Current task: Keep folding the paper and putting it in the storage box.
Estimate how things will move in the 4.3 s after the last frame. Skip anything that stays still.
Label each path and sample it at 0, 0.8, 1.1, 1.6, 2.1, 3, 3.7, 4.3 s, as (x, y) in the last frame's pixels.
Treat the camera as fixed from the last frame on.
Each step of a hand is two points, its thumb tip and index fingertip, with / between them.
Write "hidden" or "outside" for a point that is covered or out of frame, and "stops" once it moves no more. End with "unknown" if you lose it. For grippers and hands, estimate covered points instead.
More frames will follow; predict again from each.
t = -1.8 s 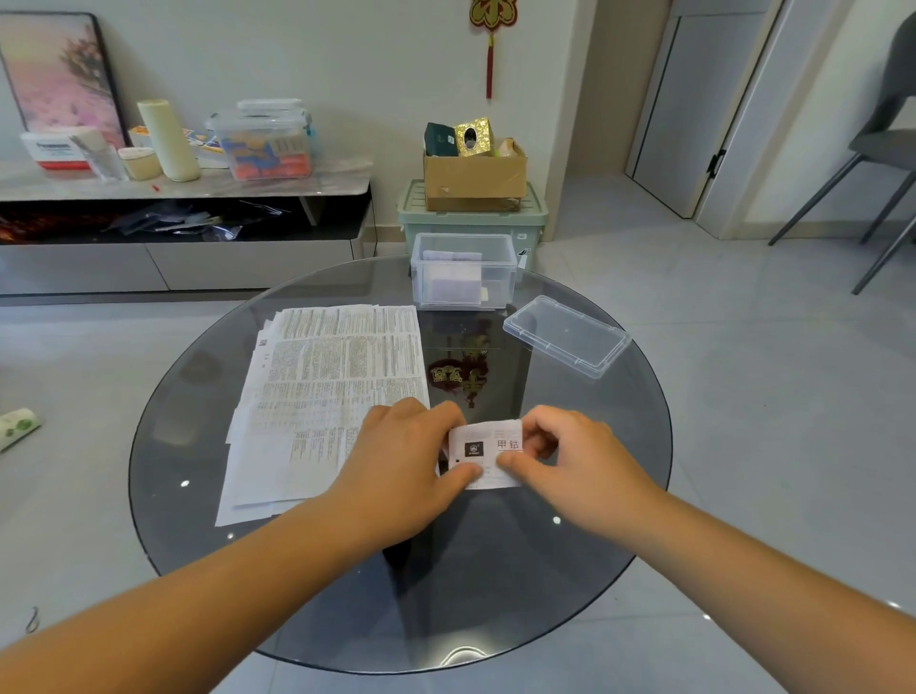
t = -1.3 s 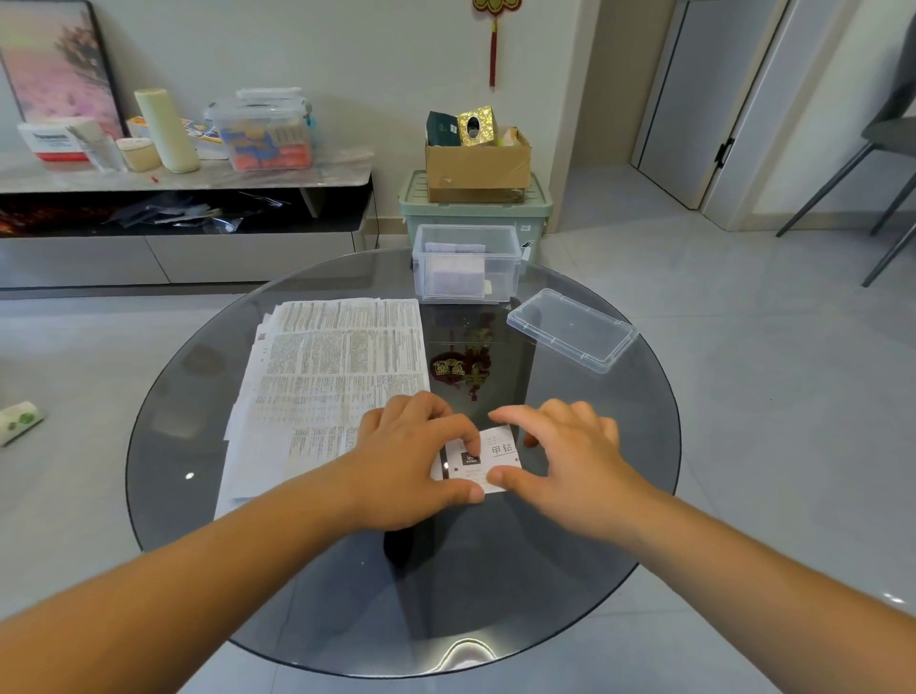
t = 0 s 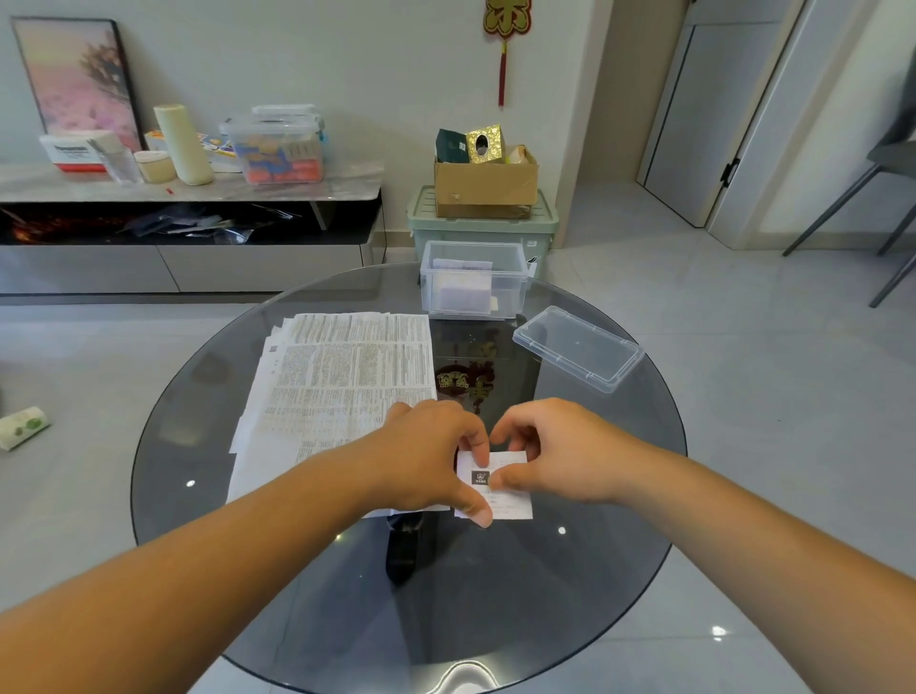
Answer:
folded paper leaflet with black square code: (494, 485) (499, 438) (499, 439) (499, 478) (506, 485) (496, 486) (502, 480) (496, 423)
left hand: (501, 514)/(489, 458) (489, 425)/(481, 408) (481, 434)/(487, 435) (504, 479)/(498, 485) (502, 469)/(497, 475) (495, 497)/(495, 468) (495, 498)/(488, 464) (489, 444)/(487, 426)
right hand: (484, 480)/(487, 446) (500, 434)/(506, 422) (509, 443)/(519, 443) (501, 488)/(507, 488) (500, 481)/(517, 486) (505, 507)/(525, 470) (499, 507)/(510, 466) (489, 443)/(503, 434)

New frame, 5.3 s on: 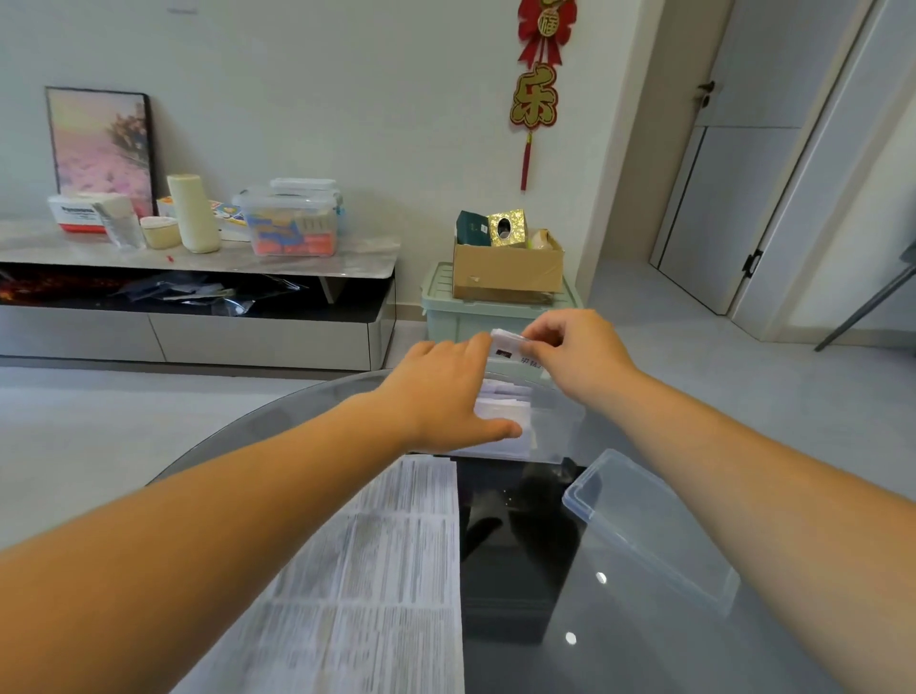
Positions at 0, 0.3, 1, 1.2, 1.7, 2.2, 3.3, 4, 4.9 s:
folded paper leaflet with black square code: (512, 348) (502, 362) (495, 367) (493, 367) (490, 366) hidden hidden hidden hidden
printed paper leaflet with blue logo: (365, 565) (365, 565) (365, 565) (365, 565) (365, 565) (365, 565) (365, 565) (365, 591) (364, 603)
left hand: (523, 423)/(494, 351) (518, 445)/(497, 383) (519, 449)/(499, 398) (519, 448)/(499, 396) (517, 449)/(501, 372) (514, 446)/(504, 370) (386, 678)/(372, 637) outside outside
right hand: (519, 344)/(515, 348) (508, 358)/(512, 357) (504, 362)/(509, 365) (506, 365)/(505, 368) (525, 361)/(494, 351) (524, 328)/(497, 337) outside outside outside

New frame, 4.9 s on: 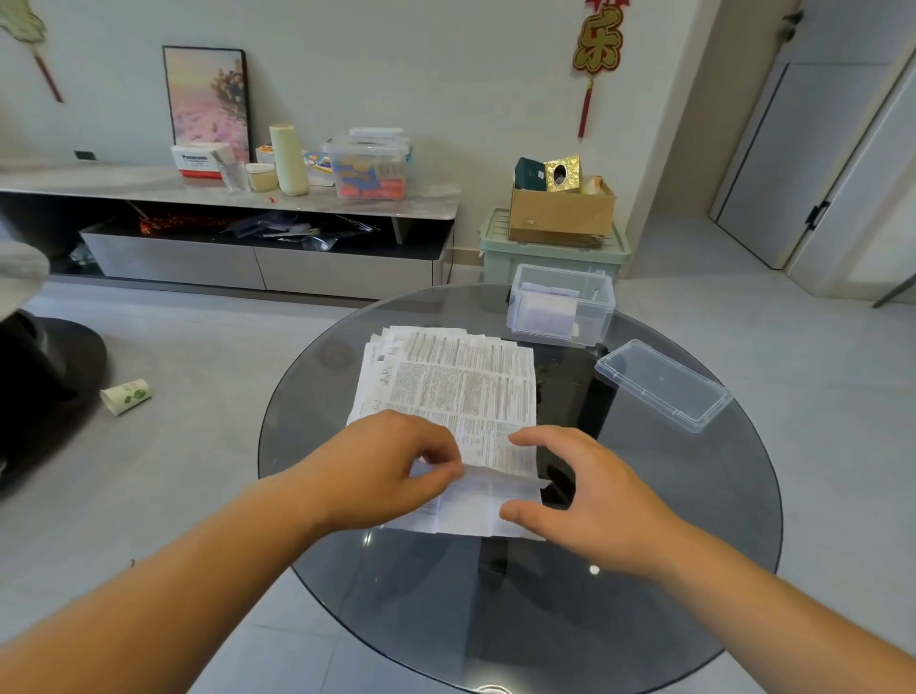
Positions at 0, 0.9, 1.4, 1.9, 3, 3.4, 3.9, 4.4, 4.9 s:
printed paper leaflet with blue logo: (458, 415) (482, 421) (490, 417) (482, 429) (477, 415) (538, 458) (559, 373) (537, 464) (533, 437)
left hand: (463, 466)/(465, 468) (443, 412)/(434, 402) (481, 439)/(422, 347) (454, 445)/(435, 382) (470, 416)/(441, 377) (515, 430)/(527, 397) (508, 348)/(495, 363) (527, 470)/(496, 436) (532, 462)/(491, 428)
right hand: (502, 509)/(506, 435) (525, 422)/(568, 369) (488, 477)/(471, 433) (548, 493)/(517, 454) (523, 459)/(517, 449) (558, 374)/(566, 348) (610, 373)/(601, 369) (564, 483)/(569, 454) (553, 457)/(587, 418)

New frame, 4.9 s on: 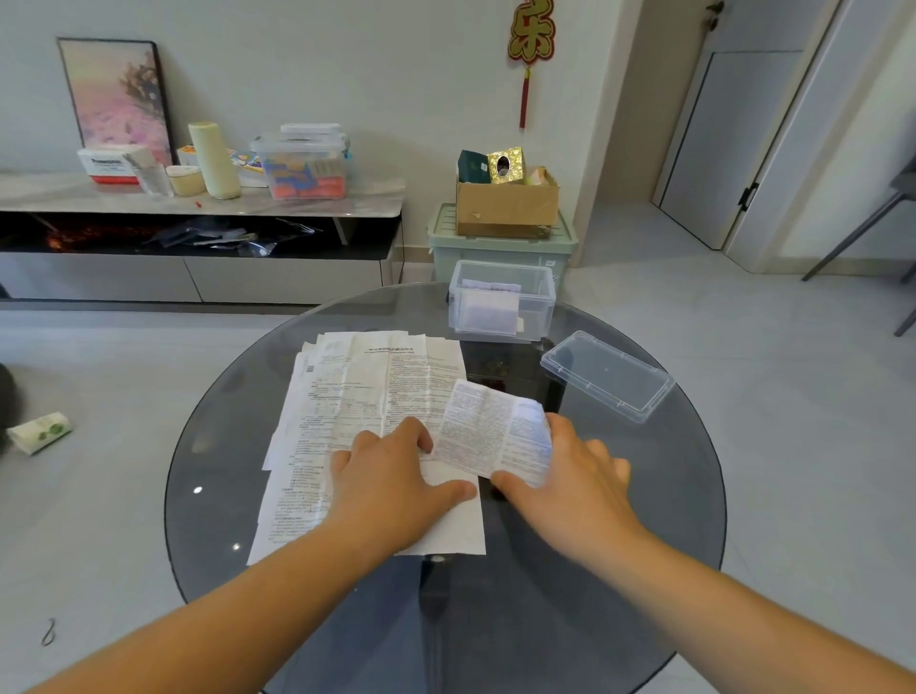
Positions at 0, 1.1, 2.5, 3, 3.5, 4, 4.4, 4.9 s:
printed paper leaflet with blue logo: (490, 436) (500, 446) (512, 450) (510, 467) (512, 456) (512, 460) (512, 462) (516, 469)
left hand: (474, 472)/(430, 440) (471, 468)/(459, 469) (498, 510)/(494, 456) (502, 474)/(485, 450) (514, 477)/(476, 413) (491, 472)/(477, 414) (489, 473)/(478, 399) (506, 486)/(514, 446)
right hand: (495, 465)/(529, 420) (526, 475)/(572, 422) (518, 490)/(503, 482) (530, 483)/(546, 489) (515, 469)/(545, 431) (536, 479)/(572, 419) (538, 481)/(519, 444) (539, 487)/(522, 460)

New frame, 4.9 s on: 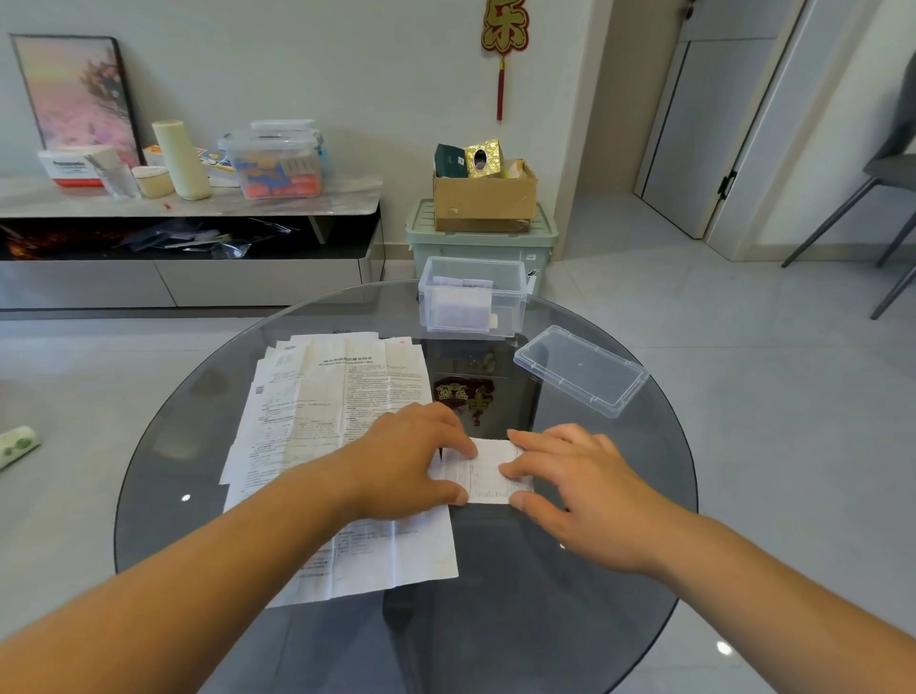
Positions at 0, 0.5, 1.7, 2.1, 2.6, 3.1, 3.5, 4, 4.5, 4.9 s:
printed paper leaflet with blue logo: (485, 471) (495, 482) (490, 473) (494, 476) (511, 470) (511, 478) (513, 482) (511, 486) stops
left hand: (475, 489)/(484, 447) (489, 492)/(488, 456) (491, 429)/(496, 457) (482, 510)/(491, 478) (512, 466)/(506, 448) (510, 473)/(503, 446) (510, 479)/(499, 449) (509, 491)/(497, 455) (496, 491)/(498, 451) (505, 503)/(498, 464)
right hand: (507, 489)/(492, 461) (504, 508)/(498, 470) (481, 521)/(487, 470) (505, 516)/(501, 500) (519, 461)/(519, 457) (504, 475)/(519, 446) (511, 471)/(520, 455) (503, 493)/(517, 457) (530, 505)/(534, 467) (512, 500)/(525, 471)

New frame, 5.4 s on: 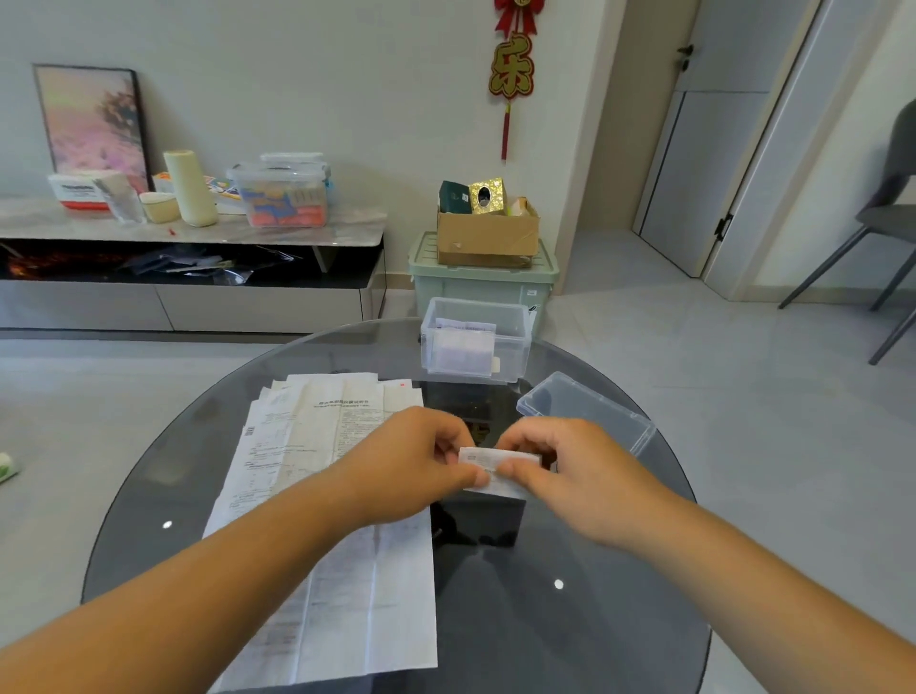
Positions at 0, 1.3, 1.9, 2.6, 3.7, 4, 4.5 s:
printed paper leaflet with blue logo: (498, 469) (464, 306) (460, 310) hidden hidden hidden hidden
large creased paper leaflet with bold title: (339, 465) (339, 465) (339, 465) (339, 465) (339, 465) (361, 503) (423, 527)
left hand: (494, 472)/(479, 471) (472, 375)/(470, 328) (472, 376)/(476, 324) (478, 370)/(476, 301) (369, 531)/(359, 485) outside/(378, 547) (419, 689)/(432, 577)
right hand: (498, 459)/(493, 462) (475, 302)/(476, 306) (477, 305)/(470, 311) (479, 297)/(467, 309) (408, 561)/(399, 522) outside/(375, 605) outside/(423, 584)

